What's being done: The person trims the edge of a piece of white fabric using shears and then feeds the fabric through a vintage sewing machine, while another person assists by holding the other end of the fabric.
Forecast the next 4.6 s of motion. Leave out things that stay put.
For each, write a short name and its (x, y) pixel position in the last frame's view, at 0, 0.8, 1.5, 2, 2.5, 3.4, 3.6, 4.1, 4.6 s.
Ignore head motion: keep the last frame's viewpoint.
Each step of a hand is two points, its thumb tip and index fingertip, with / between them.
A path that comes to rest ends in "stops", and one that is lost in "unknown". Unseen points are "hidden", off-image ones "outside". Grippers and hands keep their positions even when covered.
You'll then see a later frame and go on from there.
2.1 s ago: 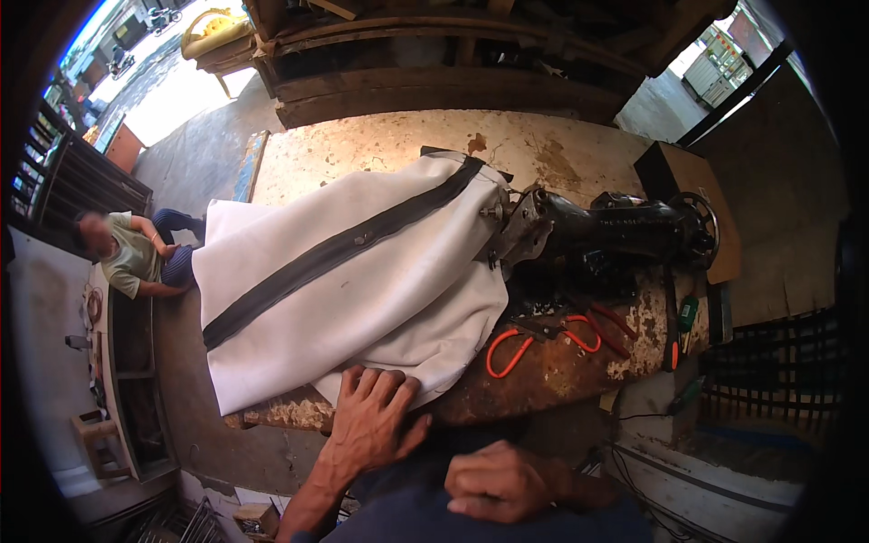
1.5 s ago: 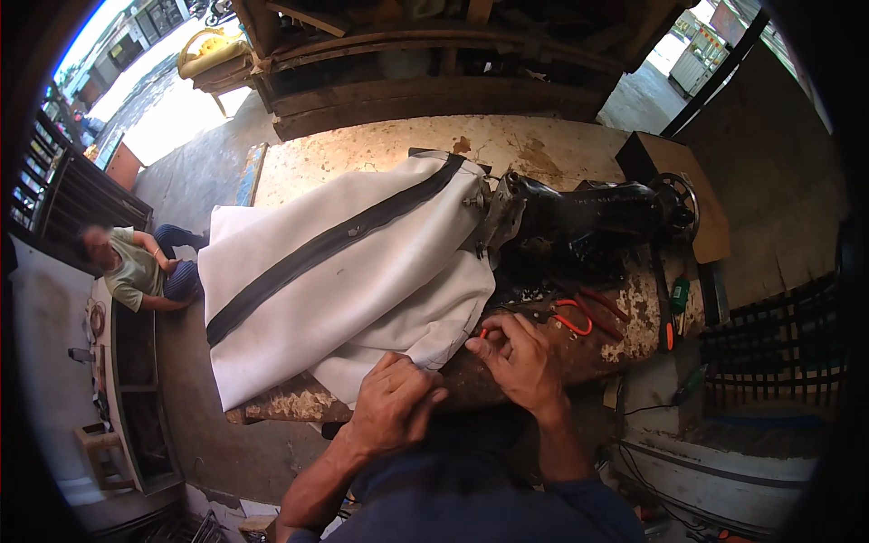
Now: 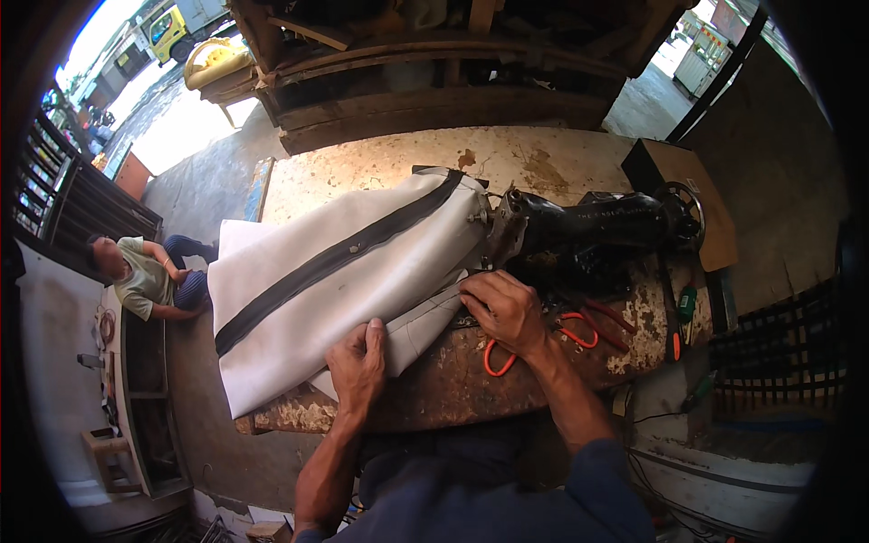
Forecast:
left hand: (374, 317)/(375, 347) (380, 321)/(378, 350) (401, 343)/(390, 365) (390, 334)/(387, 347) (386, 331)/(383, 351) (374, 316)/(374, 333) (369, 312)/(371, 331) (374, 320)/(376, 336) (385, 323)/(385, 338)
right hand: (466, 296)/(466, 286) (478, 293)/(476, 284) (484, 335)/(492, 337) (421, 355)/(418, 334) (399, 398)/(401, 388) (669, 330)/(665, 348) (504, 330)/(510, 307) (448, 290)/(442, 295) (428, 318)/(423, 316)

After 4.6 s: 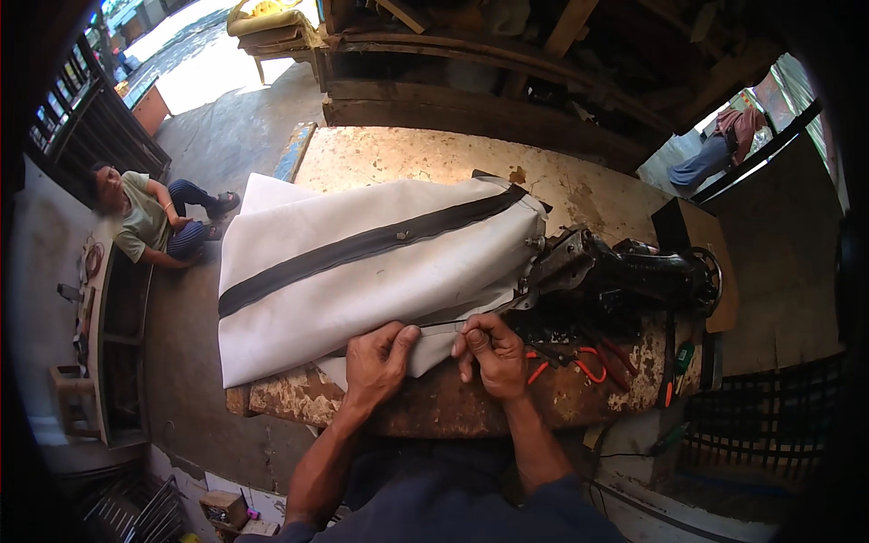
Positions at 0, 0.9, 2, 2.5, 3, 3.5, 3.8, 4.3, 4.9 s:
left hand: (412, 326)/(404, 339) (409, 339)/(405, 340) (441, 418)/(457, 391) (441, 419)/(460, 393) (441, 420)/(461, 395) (418, 348)/(414, 348) (414, 350)/(410, 348) (418, 356)/(413, 352) (495, 312)/(481, 304)
right hand: (458, 329)/(453, 325) (445, 403)/(452, 398) (484, 385)/(486, 379) (629, 338)/(623, 340) (478, 379)/(483, 374) (494, 344)/(496, 326) (480, 340)/(476, 326) (501, 340)/(495, 326) (502, 321)/(515, 300)

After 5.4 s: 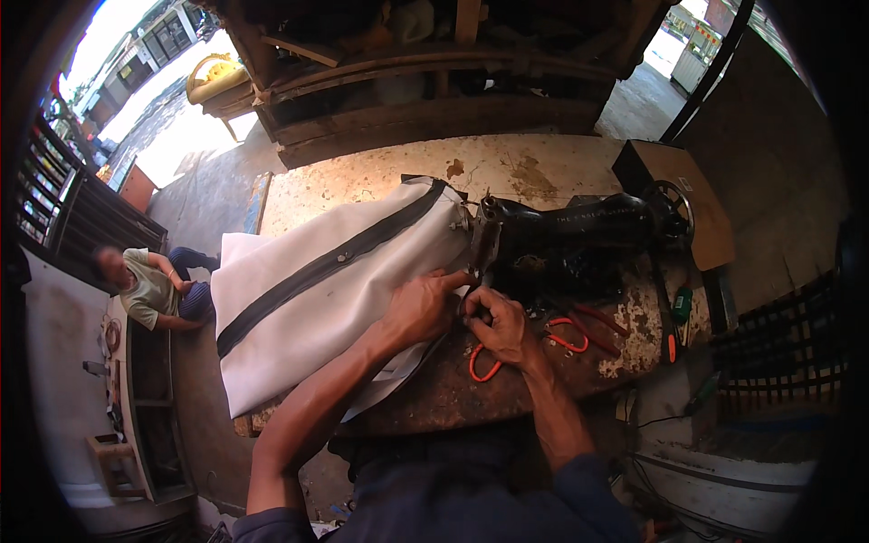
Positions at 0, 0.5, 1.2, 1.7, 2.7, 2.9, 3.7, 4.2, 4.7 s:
white fabric cover with black zipper: (345, 292) (346, 289) (351, 298) (352, 296) (339, 285) (358, 267) (366, 321) (368, 321) (360, 331)
left hand: (455, 303)/(462, 293) (439, 292)/(462, 287) (434, 359)/(441, 349) (432, 355)/(433, 354) (311, 362)/(294, 347) (244, 334)/(245, 326) (409, 363)/(446, 314) (420, 350)/(443, 300) (318, 411)/(286, 368)
right hand: (469, 321)/(470, 309) (455, 359)/(454, 350) (477, 375)/(486, 339) (465, 353)/(455, 338) (420, 340)/(405, 327) (419, 343)/(407, 330) (456, 432)/(442, 417) (460, 434)/(443, 421) (459, 434)/(444, 425)

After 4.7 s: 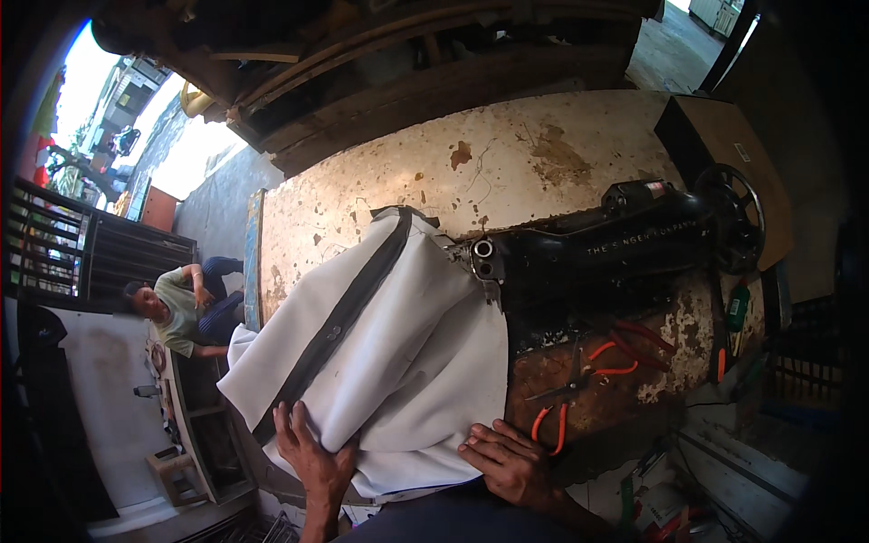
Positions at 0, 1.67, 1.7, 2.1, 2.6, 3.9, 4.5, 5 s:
white fabric cover with black zipper: (377, 356) (384, 336) (387, 339) (345, 357) (329, 369) (227, 379) (327, 382) (339, 363)
left hand: (345, 435)/(307, 400) (454, 506)/(456, 473) (447, 505)/(452, 473) (410, 522)/(429, 503) (423, 515)/(443, 500) (430, 374)/(352, 360) (393, 438)/(373, 392) (466, 454)/(481, 423)
right hand: (483, 457)/(467, 449) (492, 475)/(484, 468) (497, 469)/(488, 460) (525, 410)/(521, 382) (494, 474)/(486, 475) (345, 376)/(334, 337) (527, 490)/(483, 493) (490, 497)/(462, 486)

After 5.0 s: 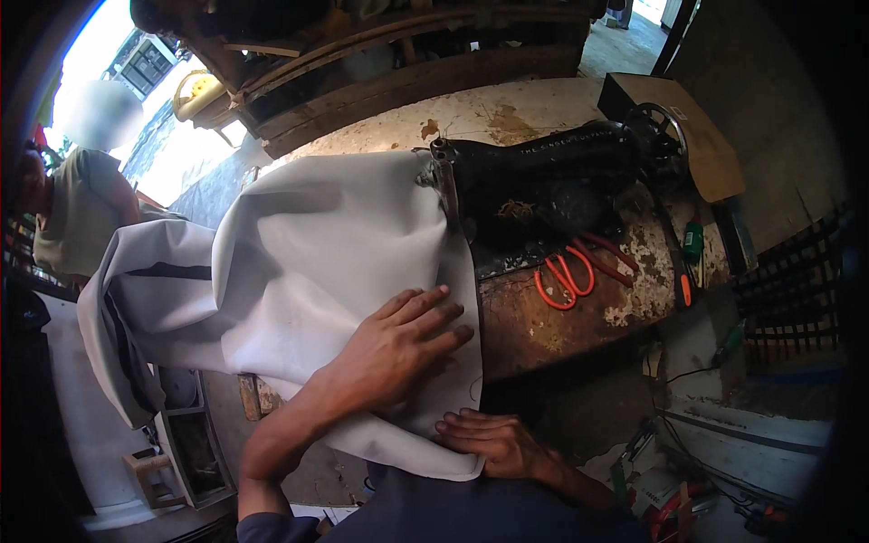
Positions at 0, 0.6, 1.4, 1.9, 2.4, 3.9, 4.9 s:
white fabric cover with black zipper: (319, 292) (327, 295) (327, 298) (329, 296) (328, 290) (335, 278) (339, 278)
left hand: (441, 374)/(453, 341) (440, 318)/(455, 272) (440, 327)/(465, 280) (445, 324)/(469, 275) (444, 318)/(467, 268) (444, 306)/(476, 290) (438, 372)/(453, 361)
right hand: (473, 448)/(442, 433) (471, 464)/(429, 445) (481, 454)/(433, 447) (465, 458)/(440, 441) (463, 446)/(432, 430) (467, 441)/(431, 429) (475, 440)/(447, 427)

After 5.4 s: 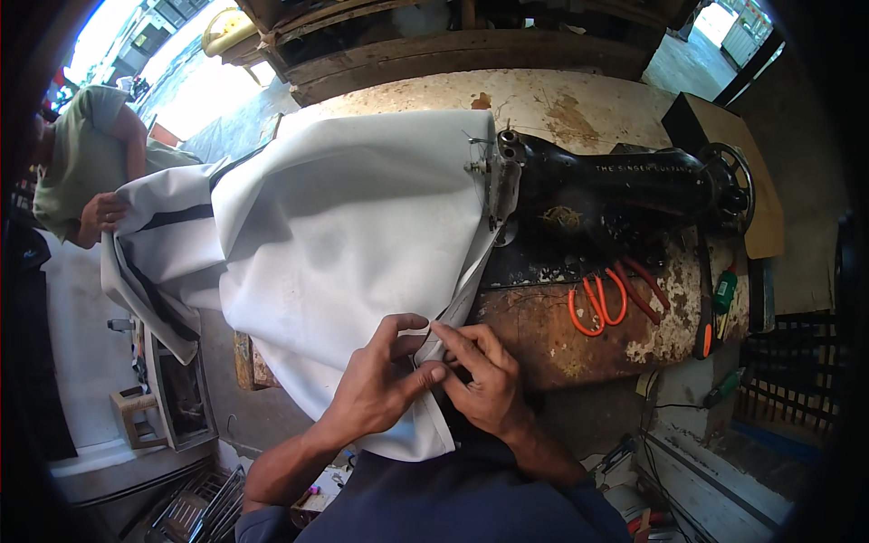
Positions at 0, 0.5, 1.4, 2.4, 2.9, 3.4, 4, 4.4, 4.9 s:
white fabric cover with black zipper: (333, 258) (321, 255) (322, 258) (307, 268) (315, 270) (341, 256) (340, 254) (348, 253) (354, 251)
left hand: (438, 367)/(424, 326) (418, 359)/(421, 316) (424, 359)/(437, 324) (423, 463)/(422, 434) (419, 422)/(400, 408) (404, 440)/(415, 420) (455, 364)/(490, 333) (478, 313)/(492, 310) (481, 311)/(493, 306)
right hand: (436, 367)/(440, 325) (460, 325)/(451, 305) (464, 374)/(465, 372) (531, 411)/(531, 375) (472, 447)/(453, 427) (452, 441)/(441, 422) (459, 445)/(439, 427) (456, 441)/(434, 426) (451, 440)/(431, 426)

